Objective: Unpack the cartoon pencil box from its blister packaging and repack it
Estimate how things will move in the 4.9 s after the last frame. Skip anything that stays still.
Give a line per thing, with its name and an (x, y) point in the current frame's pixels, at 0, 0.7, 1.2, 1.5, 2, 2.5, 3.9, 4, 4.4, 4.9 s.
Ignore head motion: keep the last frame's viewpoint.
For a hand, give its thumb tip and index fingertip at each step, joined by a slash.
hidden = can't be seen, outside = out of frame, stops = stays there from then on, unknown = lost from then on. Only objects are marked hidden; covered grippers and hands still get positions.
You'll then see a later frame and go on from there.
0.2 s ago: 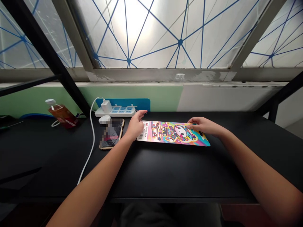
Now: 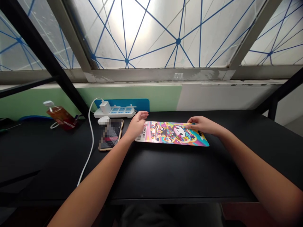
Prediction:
printed cartoon backing card: (171, 133) (167, 123) (163, 137) (164, 141) (170, 141) (168, 125) (188, 128) (189, 128) (211, 132) (188, 164)
clear plastic blister tray: hidden hidden (163, 124) (163, 127) (168, 128) (167, 133) (134, 128) (134, 128) (160, 130) (161, 127)
green cartoon pencil box: hidden hidden (162, 128) (163, 130) (167, 131) (167, 129) (137, 128) (136, 127) (159, 128) (158, 126)
left hand: (144, 123)/(149, 114) (147, 113)/(146, 116) (158, 132)/(153, 120) (158, 137)/(152, 121) (169, 144)/(165, 119) (158, 134)/(158, 125) (165, 131)/(159, 120) (164, 131)/(158, 120) (161, 132)/(157, 121) (155, 125)/(157, 124)
right hand: (184, 129)/(189, 128) (188, 119)/(195, 118) (183, 139)/(179, 139) (180, 144)/(179, 142) (176, 137)/(175, 121) (178, 134)/(175, 128) (167, 144)/(161, 129) (172, 139)/(162, 129) (200, 136)/(187, 127) (170, 173)/(151, 162)

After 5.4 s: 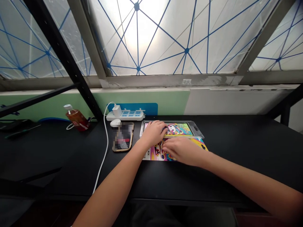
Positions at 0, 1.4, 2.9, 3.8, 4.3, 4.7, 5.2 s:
green cartoon pencil box: (170, 129) (174, 152) (180, 150) (174, 148) (177, 153) (176, 150) (184, 140)
left hand: (167, 128)/(168, 127) (159, 162)/(158, 143) (157, 157)/(155, 150) (153, 157)/(146, 138) (154, 159)/(147, 142) (141, 148)/(145, 141) (163, 145)/(153, 126)

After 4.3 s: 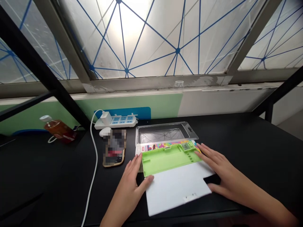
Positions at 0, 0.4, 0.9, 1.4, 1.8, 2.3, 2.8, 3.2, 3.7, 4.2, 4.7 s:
printed cartoon backing card: (163, 146) (163, 146) (163, 146) (163, 146) (171, 159) (178, 168) (188, 176) (203, 146) (204, 144) (216, 143) (204, 148)
clear plastic blister tray: (166, 133) (166, 133) (166, 133) (166, 133) (170, 133) (163, 133) (161, 134) (161, 141) (159, 141) (161, 140) (151, 140)
green cartoon pencil box: (173, 164) (172, 160) (179, 150) (164, 133) (167, 133) (159, 133) (158, 134) (157, 140) (156, 140) (157, 140) (168, 141)
left hand: (149, 173)/(141, 153) (134, 167)/(139, 152) (158, 159)/(146, 139) (152, 141)/(147, 130) (157, 141)/(154, 132) (155, 136)/(150, 133) (160, 135)/(159, 128) (164, 139)/(160, 134) (165, 141)/(160, 131) (165, 141)/(160, 131) (176, 137)/(173, 131)
right hand: (203, 188)/(194, 155) (206, 168)/(198, 161) (210, 160)/(207, 152) (189, 143)/(184, 132) (186, 158)/(178, 148) (187, 164)/(183, 157) (187, 153)/(193, 152) (198, 132)/(201, 136) (192, 134)/(196, 137) (201, 133)/(204, 135) (192, 136)/(192, 138)

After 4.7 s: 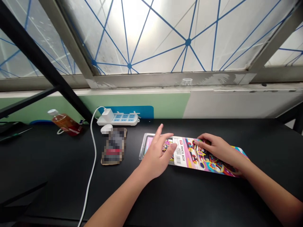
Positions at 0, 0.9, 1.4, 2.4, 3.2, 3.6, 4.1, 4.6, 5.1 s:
printed cartoon backing card: (208, 156) (178, 152) (179, 152) (174, 158) (172, 140) (165, 141) (167, 143) (182, 144) (209, 144)
clear plastic blister tray: (148, 145) hidden hidden (173, 144) (175, 149) hidden hidden hidden (164, 143)
green cartoon pencil box: (167, 147) hidden hidden (171, 145) (174, 145) hidden hidden hidden (163, 141)
left hand: (175, 144)/(173, 136) (157, 137)/(156, 133) (167, 147)/(159, 136) (165, 155)/(162, 134) (163, 146)/(165, 135) (163, 152)/(163, 144) (159, 144)/(150, 130) (165, 148)/(156, 130) (164, 146)/(158, 132)
right hand: (195, 142)/(196, 143) (163, 142)/(163, 133) (192, 150)/(197, 142) (187, 153)/(186, 141) (192, 151)/(190, 144) (181, 159)/(174, 148) (182, 164)/(172, 149) (175, 166)/(167, 145) (199, 160)/(192, 144)

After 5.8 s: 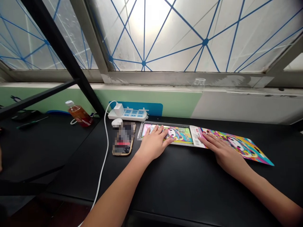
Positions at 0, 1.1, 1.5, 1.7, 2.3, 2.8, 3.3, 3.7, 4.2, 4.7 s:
printed cartoon backing card: (228, 144) (167, 141) stops
green cartoon pencil box: (168, 134) (168, 133) (167, 132) (167, 132) (176, 146) (177, 160) (181, 163) (180, 159) (181, 161) (178, 159)
left hand: (172, 139)/(168, 130) (168, 137)/(167, 130) (168, 136)/(164, 128) (167, 136)/(164, 126) (157, 147)/(163, 141) (159, 174)/(154, 149) (159, 179)/(146, 144) (159, 172)/(151, 151) (158, 171)/(150, 146) (157, 173)/(149, 144)
right hand: (219, 149)/(202, 137) (173, 148)/(170, 149) (179, 135)/(179, 127) (178, 135)/(178, 127) (204, 155)/(196, 145) (197, 176)/(194, 161) unknown

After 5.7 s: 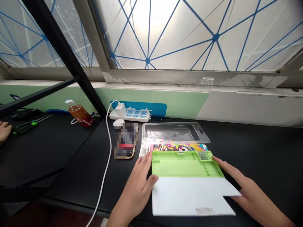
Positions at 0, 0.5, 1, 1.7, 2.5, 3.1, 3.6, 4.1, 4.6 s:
printed cartoon backing card: (173, 147) (173, 147) (173, 147) (178, 160) (201, 181) (213, 151) (219, 145) (227, 148) (241, 148)
clear plastic blister tray: (174, 132) (174, 132) (174, 132) (175, 134) (174, 135) (172, 138) stops
green cartoon pencil box: (188, 173) (188, 160) (173, 131) (172, 133) (171, 134) (169, 138) stops
left hand: (158, 175)/(152, 150) (167, 172)/(153, 142) (160, 135)/(152, 125) (179, 137)/(172, 127) (177, 138)/(172, 128) (177, 141)/(174, 132) stops
right hand: (219, 182)/(216, 159) (221, 174)/(219, 155) (196, 139)/(193, 127) (183, 177)/(173, 156) (200, 162)/(205, 160) (201, 137)/(201, 133) (201, 134)/(204, 138) (208, 136)/(211, 140) (213, 134)/(217, 137)

